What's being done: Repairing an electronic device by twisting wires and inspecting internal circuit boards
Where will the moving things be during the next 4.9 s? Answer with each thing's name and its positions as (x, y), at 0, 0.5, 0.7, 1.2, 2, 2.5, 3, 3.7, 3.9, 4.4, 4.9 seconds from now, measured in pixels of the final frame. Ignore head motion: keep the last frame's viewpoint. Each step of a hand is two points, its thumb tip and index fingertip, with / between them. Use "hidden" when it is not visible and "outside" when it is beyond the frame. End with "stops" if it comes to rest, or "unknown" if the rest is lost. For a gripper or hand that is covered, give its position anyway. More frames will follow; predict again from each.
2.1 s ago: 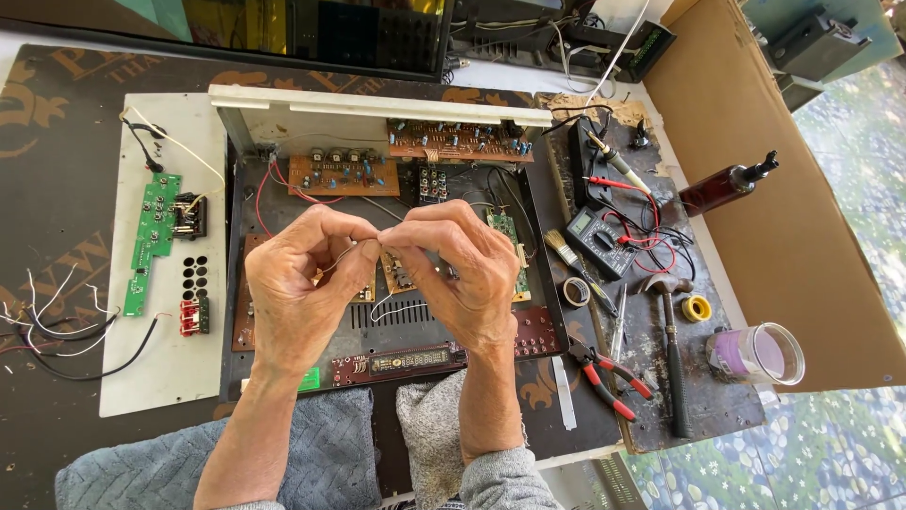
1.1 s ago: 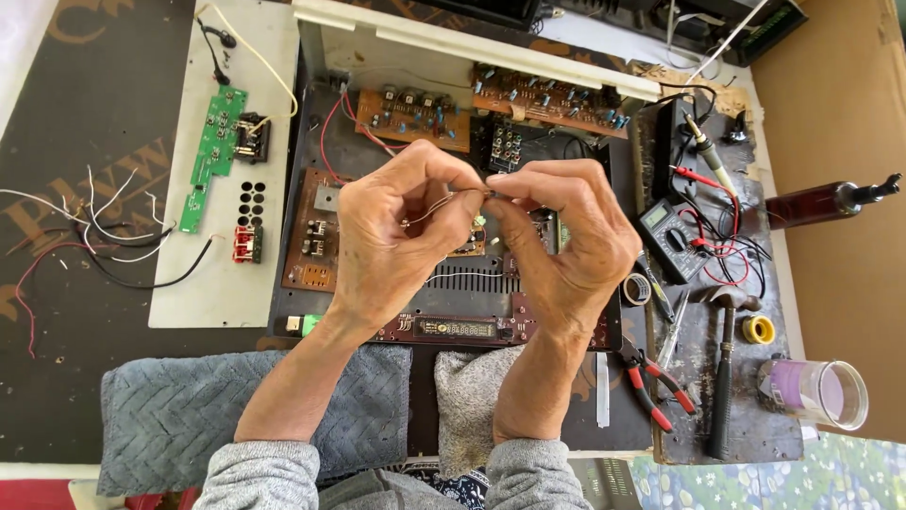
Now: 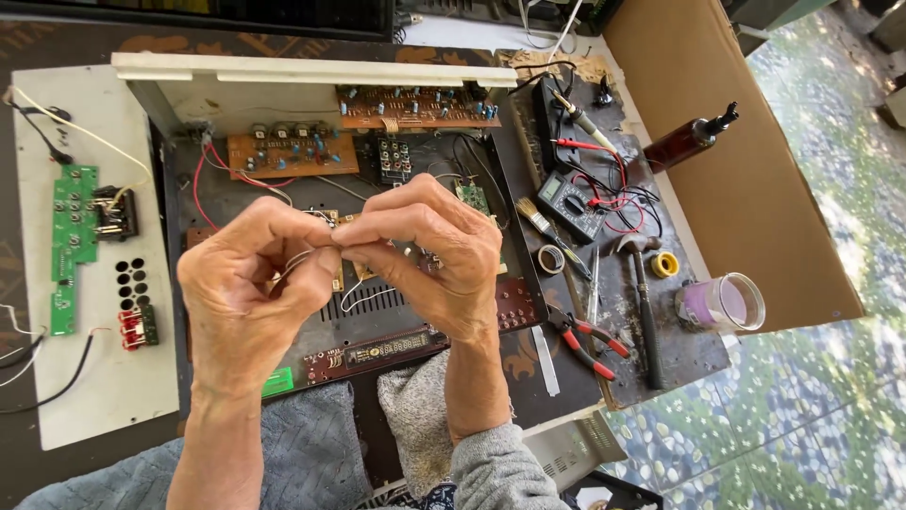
thin white and grey wires: (300, 258) (304, 254) (298, 256) (299, 255) (347, 233) (338, 238) (315, 213) (334, 226) (328, 228) (357, 226) (378, 219)
left hand: (326, 252)/(339, 246) (322, 253)/(333, 251) (320, 247)/(329, 250) (320, 240)/(328, 248) (345, 240)/(342, 236) (340, 240)/(342, 233) (315, 222)/(316, 220) (301, 236)/(333, 205) (344, 242)/(331, 200) (287, 237)/(315, 200) (309, 229)/(319, 215)
right hand: (339, 246)/(341, 224) (345, 242)/(340, 234) (343, 235)/(341, 232) (342, 232)/(347, 228) (354, 228)/(361, 221) (345, 236)/(355, 227) (316, 224)/(318, 209) (359, 210)/(375, 202) (355, 206)/(367, 201) (384, 200)/(391, 197) (414, 177)/(413, 179)

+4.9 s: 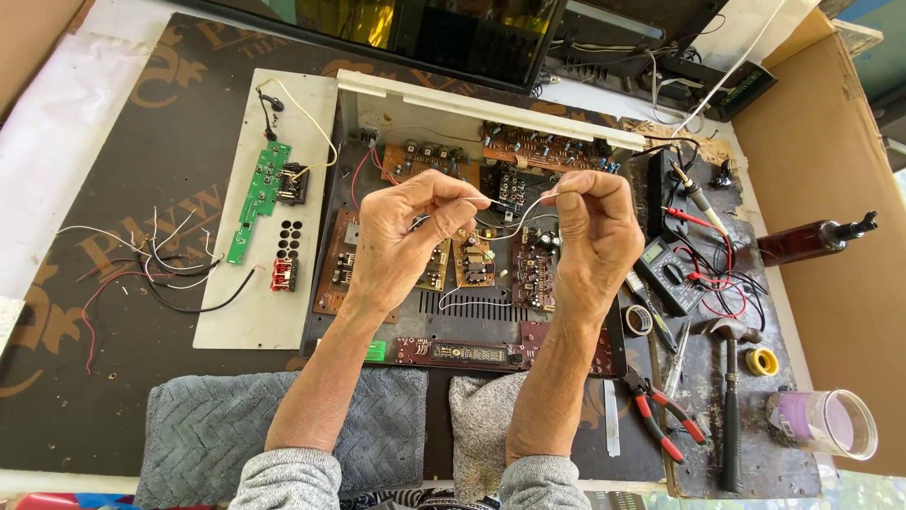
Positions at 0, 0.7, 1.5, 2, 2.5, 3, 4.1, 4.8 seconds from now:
thin white and grey wires: (527, 213) (511, 206) (448, 230) (487, 216) (481, 199) (492, 204) (489, 204) (486, 192)
left hand: (477, 206)/(484, 199) (491, 204)/(503, 197) (406, 149)/(428, 147) (502, 221)/(492, 214) (484, 191)/(476, 199) (497, 202)/(496, 203) (478, 203)/(486, 219) (481, 196)/(488, 206)
right hand: (565, 187)/(560, 190) (520, 201)/(529, 198) (485, 237)/(471, 236) (514, 198)/(512, 186) (497, 211)/(505, 193) (498, 198)/(502, 195) (491, 198)/(497, 197) (495, 185)/(495, 187)

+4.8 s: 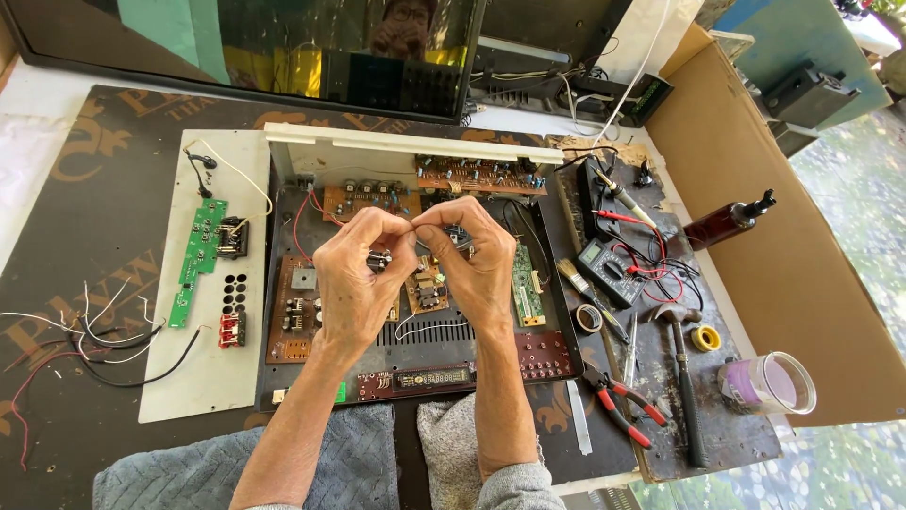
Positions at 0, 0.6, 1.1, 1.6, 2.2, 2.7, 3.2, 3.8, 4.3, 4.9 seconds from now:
thin white and grey wires: (411, 229) (420, 234) (426, 238) (444, 237) (494, 184) (502, 181) (492, 186) (434, 248) (430, 234) (434, 241)
left hand: (408, 233)/(415, 243) (417, 233)/(421, 245) (420, 234)/(422, 243) (437, 246)/(432, 256) (510, 366)/(502, 353) (521, 368)/(518, 357) (520, 370)/(518, 356) (442, 255)/(430, 225) (423, 238)/(421, 238) (427, 249)/(425, 246)
right hand: (417, 222)/(417, 224) (422, 227)/(427, 226) (430, 226)/(432, 229) (455, 219)/(453, 222) (570, 200)/(563, 195) (587, 201)/(578, 193) (572, 201)/(565, 196) (451, 231)/(452, 232) (440, 233)/(439, 219) (432, 232)/(437, 228)

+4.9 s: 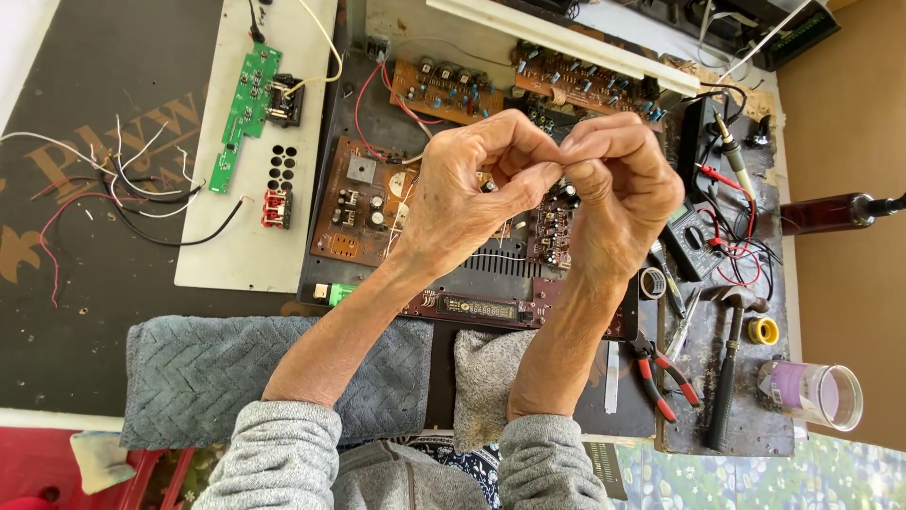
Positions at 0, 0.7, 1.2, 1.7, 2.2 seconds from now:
thin white and grey wires: (558, 162) (546, 162) (547, 161) (565, 173) (597, 178)
left hand: (562, 172)/(561, 167) (549, 169)/(546, 178) (558, 166)/(559, 166) (569, 172)/(574, 173) (655, 236)/(669, 236)
right hand: (572, 151)/(571, 146) (569, 157)/(571, 153) (569, 150)/(568, 152) (700, 135)/(762, 85) (775, 203)/outside

